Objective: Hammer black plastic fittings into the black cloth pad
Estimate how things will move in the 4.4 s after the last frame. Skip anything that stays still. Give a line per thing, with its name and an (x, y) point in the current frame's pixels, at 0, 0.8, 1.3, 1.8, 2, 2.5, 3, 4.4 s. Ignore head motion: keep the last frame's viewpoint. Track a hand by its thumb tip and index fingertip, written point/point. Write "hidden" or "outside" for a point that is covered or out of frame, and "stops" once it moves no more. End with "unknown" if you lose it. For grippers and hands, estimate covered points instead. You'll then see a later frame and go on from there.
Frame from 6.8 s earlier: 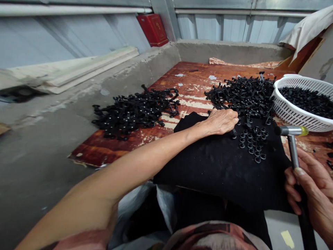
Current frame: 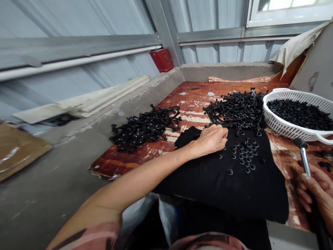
left hand: (226, 140)/(226, 143) (242, 140)/(242, 142) (228, 153)/(225, 156) (225, 151)/(226, 153) (227, 154)/(227, 156) (247, 145)/(244, 147) (239, 142)/(237, 147) (243, 174)/(243, 180)

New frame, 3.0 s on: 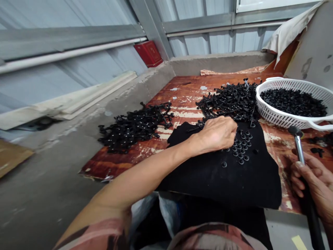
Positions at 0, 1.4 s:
left hand: (231, 135)/(230, 140) (235, 166)/(236, 172)

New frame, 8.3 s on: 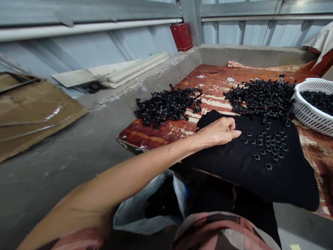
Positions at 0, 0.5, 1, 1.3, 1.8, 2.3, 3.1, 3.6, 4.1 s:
small mallet with yellow and black head: hidden hidden outside (295, 207) (296, 206) (291, 199) (273, 184) (267, 179) (269, 180)
black plastic fitting with arms: hidden (221, 144) (233, 170) (274, 191) (266, 191) (263, 179) (257, 171) (252, 169) (243, 159)
left hand: (240, 133)/(232, 135) (242, 128)/(238, 130) (260, 161)/(263, 153) (276, 202)/(272, 179) (256, 189)/(249, 169) (261, 186)/(250, 172) (253, 171)/(247, 178) (251, 162)/(243, 174) (251, 152)/(237, 165)

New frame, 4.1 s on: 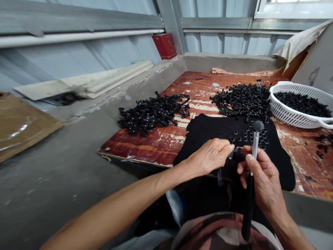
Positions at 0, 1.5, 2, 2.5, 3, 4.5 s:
small mallet with yellow and black head: (253, 168) hidden hidden hidden (252, 144) hidden
black plastic fitting with arms: (231, 154) (226, 140) stops
left hand: (236, 146)/(225, 160) (230, 132)/(221, 140) (229, 132)/(221, 140) (229, 133)/(222, 142) (229, 134)/(224, 143) (228, 136)/(225, 144)

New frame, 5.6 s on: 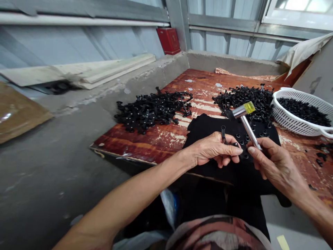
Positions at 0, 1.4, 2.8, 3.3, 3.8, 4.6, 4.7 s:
small mallet with yellow and black head: (257, 146) (279, 164) (261, 148) (263, 143) (263, 143) (264, 143) (268, 152)
black plastic fitting with arms: (228, 141) (232, 135) (231, 134) (232, 135) (232, 136) (234, 135) (229, 135)
left hand: (248, 152)/(238, 151) (238, 133)/(233, 134) (236, 133)/(233, 134) (235, 135)/(233, 135) (234, 135)/(232, 135) (234, 133)/(231, 136) (231, 129)/(228, 133)
right hand: (250, 148)/(249, 150) (270, 162)/(270, 165) (267, 158)/(257, 139) (269, 157)/(263, 135) unknown

